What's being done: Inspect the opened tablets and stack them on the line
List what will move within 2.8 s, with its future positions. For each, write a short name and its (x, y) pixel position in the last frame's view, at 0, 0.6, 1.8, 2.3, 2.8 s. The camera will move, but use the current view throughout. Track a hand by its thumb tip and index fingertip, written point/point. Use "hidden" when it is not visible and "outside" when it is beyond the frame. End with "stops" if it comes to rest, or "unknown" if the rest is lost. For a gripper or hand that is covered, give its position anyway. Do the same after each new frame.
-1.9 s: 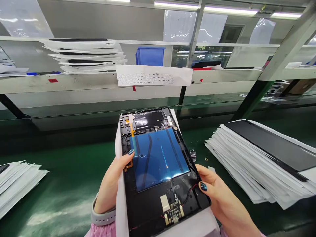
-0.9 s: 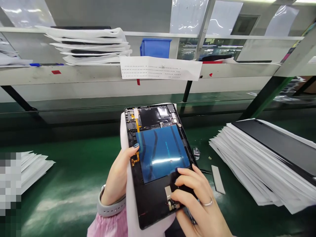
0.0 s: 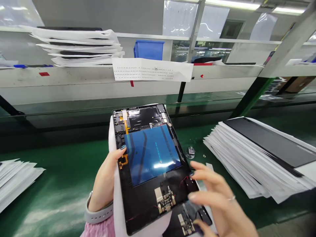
opened tablet with blue film on white foam: (151, 165) (163, 174) (162, 193) (170, 191) (171, 189)
left hand: (125, 148)/(134, 140) (136, 152)/(146, 145) (136, 173)/(140, 163) (144, 174)/(149, 172) (145, 175)/(151, 172)
right hand: (195, 199)/(190, 194) (202, 195)/(186, 179) (194, 204)/(191, 195) (199, 201)/(193, 195) (196, 195)/(193, 190)

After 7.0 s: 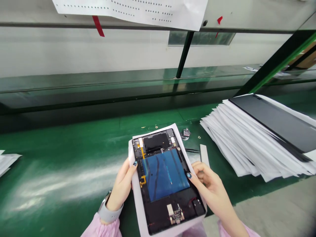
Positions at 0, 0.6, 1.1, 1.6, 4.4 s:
opened tablet with blue film on white foam: (165, 178) (163, 169) (163, 169) (164, 170) (49, 186)
left hand: (136, 161)/(137, 154) (139, 153)/(129, 138) (139, 153)/(134, 144) (142, 157)/(135, 144) unknown
right hand: (189, 172)/(194, 180) (181, 161)/(187, 165) (187, 138)/(186, 130) (185, 136)/(184, 128) (109, 183)/(104, 184)

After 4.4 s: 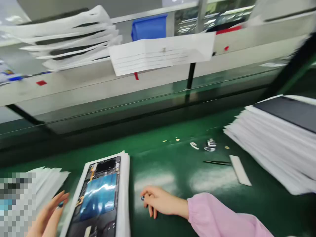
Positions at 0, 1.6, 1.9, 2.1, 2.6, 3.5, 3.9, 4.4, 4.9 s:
dark gray tablet shell with blue film inside: (294, 112) hidden hidden (195, 141) (176, 147) (176, 163) (180, 162) (180, 166) (181, 168)
white foam sheet: hidden hidden hidden (222, 175) (199, 187) (189, 203) (190, 204) (190, 207) (189, 207)

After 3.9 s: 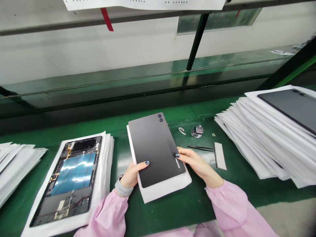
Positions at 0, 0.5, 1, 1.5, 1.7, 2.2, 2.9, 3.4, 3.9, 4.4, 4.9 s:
dark gray tablet shell with blue film inside: (156, 149) (160, 151) (159, 153) (158, 153) (159, 154) (162, 156) (161, 156) (162, 155) (159, 154) (169, 175) (164, 155)
white foam sheet: (164, 186) (164, 188) (163, 189) (164, 182) (164, 182) (164, 188) (167, 188) (167, 187) (162, 190) (150, 163) (150, 152)
left hand: (150, 162)/(150, 157) (138, 149)/(149, 147) (146, 155)/(148, 154) (143, 154)/(147, 156) (142, 154)/(146, 155) (145, 157)/(150, 156) (145, 157)/(149, 157) (145, 156)/(150, 156) (142, 150)/(149, 153) (159, 188)/(160, 171) (152, 175)/(149, 170)
right hand: (175, 155)/(176, 161) (178, 155)/(176, 159) (177, 157)/(178, 163) (181, 149)/(180, 147) (183, 149)/(183, 146) (180, 145)/(170, 151) (179, 155)/(173, 148) (179, 155)/(173, 148) (176, 159)/(172, 151) (181, 175)/(171, 160) (181, 159)/(179, 147)

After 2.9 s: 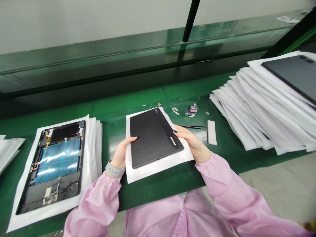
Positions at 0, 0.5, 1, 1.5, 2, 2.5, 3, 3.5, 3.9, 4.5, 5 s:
dark gray tablet shell with blue film inside: (154, 137) (154, 137) (151, 135) (164, 157) (158, 137) (154, 150) (150, 143) (159, 156) stops
white foam sheet: (159, 166) (159, 165) (154, 169) (139, 144) (140, 133) (156, 142) (148, 138) (167, 114) (167, 118) stops
left hand: (137, 139)/(141, 139) (137, 139)/(141, 138) (132, 132)/(140, 135) (149, 169)/(152, 151) (141, 156)/(140, 152) (143, 157)/(152, 152) (137, 155)/(141, 152) (139, 156)/(136, 151) (137, 158)/(136, 147) (138, 157)/(136, 151) (140, 156)/(138, 152)
right hand: (171, 134)/(165, 128) (171, 134)/(165, 128) (169, 139)/(164, 131) (173, 154)/(163, 139) (174, 138)/(172, 127) (175, 139)/(170, 135) (171, 141)/(168, 134) (189, 142)/(179, 128) (195, 146)/(177, 126) (189, 132)/(181, 127) (191, 126)/(183, 129)

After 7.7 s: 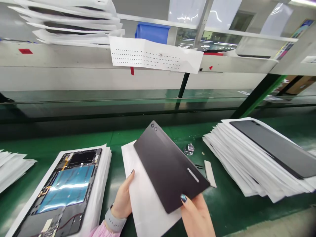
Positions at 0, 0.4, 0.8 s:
dark gray tablet shell with blue film inside: (169, 166) (151, 176) (151, 178)
white foam sheet: (146, 197) (144, 228) (144, 233)
left hand: (138, 173)/(146, 175) (133, 167)/(146, 167) (134, 170)/(145, 169)
right hand: (181, 196)/(177, 179) (168, 209)/(146, 203) (169, 210)/(160, 211)

